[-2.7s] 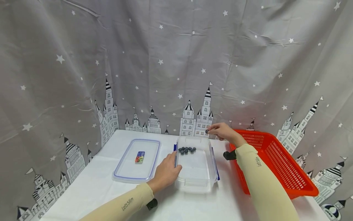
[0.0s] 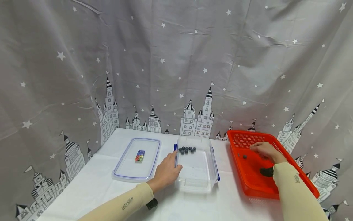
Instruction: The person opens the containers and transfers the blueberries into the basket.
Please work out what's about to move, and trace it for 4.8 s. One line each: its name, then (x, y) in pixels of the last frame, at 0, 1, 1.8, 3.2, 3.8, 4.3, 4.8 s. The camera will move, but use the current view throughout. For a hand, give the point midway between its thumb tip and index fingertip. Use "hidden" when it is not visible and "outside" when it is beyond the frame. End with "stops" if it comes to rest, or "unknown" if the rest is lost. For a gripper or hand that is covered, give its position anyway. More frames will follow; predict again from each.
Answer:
right hand: (242, 149) (222, 137) (206, 134) (184, 138) (186, 143) (185, 145) (188, 149)

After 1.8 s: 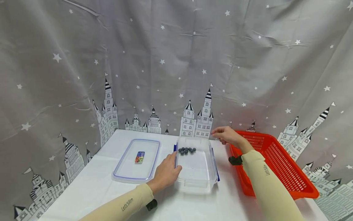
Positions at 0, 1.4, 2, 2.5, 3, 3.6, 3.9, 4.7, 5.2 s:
right hand: (205, 135) (183, 139) (186, 144) (185, 146) (187, 150) (186, 152) (185, 152) (182, 152) (181, 153)

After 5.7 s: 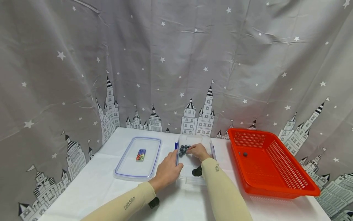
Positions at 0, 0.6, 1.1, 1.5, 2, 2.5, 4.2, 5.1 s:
blueberry: hidden (186, 151) (186, 151) (188, 145) (197, 134) (220, 131) (258, 165) hidden
right hand: (181, 151) (180, 152) (181, 151) (183, 146) (191, 136) (215, 132) (256, 160) (222, 136)

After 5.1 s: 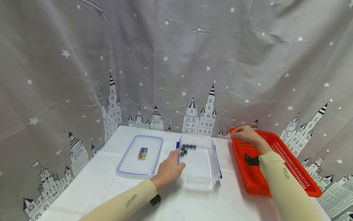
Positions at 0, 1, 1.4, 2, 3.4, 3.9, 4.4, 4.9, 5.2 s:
blueberry: (185, 152) (185, 152) (185, 152) (185, 152) (186, 151) (186, 150) (189, 143) (194, 136) (199, 133)
right hand: (224, 135) (187, 138) (182, 143) (180, 148) (179, 151) (180, 150) (183, 144) (188, 137) (193, 133)

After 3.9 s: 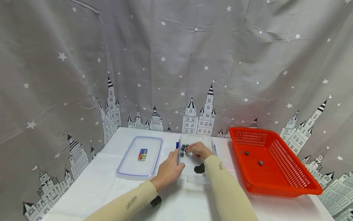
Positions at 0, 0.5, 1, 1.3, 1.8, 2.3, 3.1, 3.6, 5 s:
blueberry: (186, 150) (189, 143) (193, 136) (198, 132) (214, 129) (236, 133) (253, 148) (246, 159) hidden
right hand: (180, 150) (183, 144) (187, 137) (192, 134) (208, 130) (229, 133) (245, 149) (245, 151) (212, 131)

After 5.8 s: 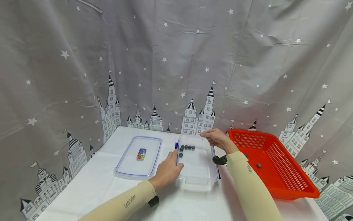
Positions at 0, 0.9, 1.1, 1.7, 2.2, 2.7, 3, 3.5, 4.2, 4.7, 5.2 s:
blueberry: (181, 155) (181, 155) (181, 155) (181, 155) (181, 155) (181, 155) (181, 155) (181, 154) (181, 154) (185, 149) (190, 139)
right hand: (194, 136) (183, 141) (183, 143) (180, 148) (179, 151) (177, 152) (177, 153) (176, 153) (176, 153) (179, 149) (185, 139)

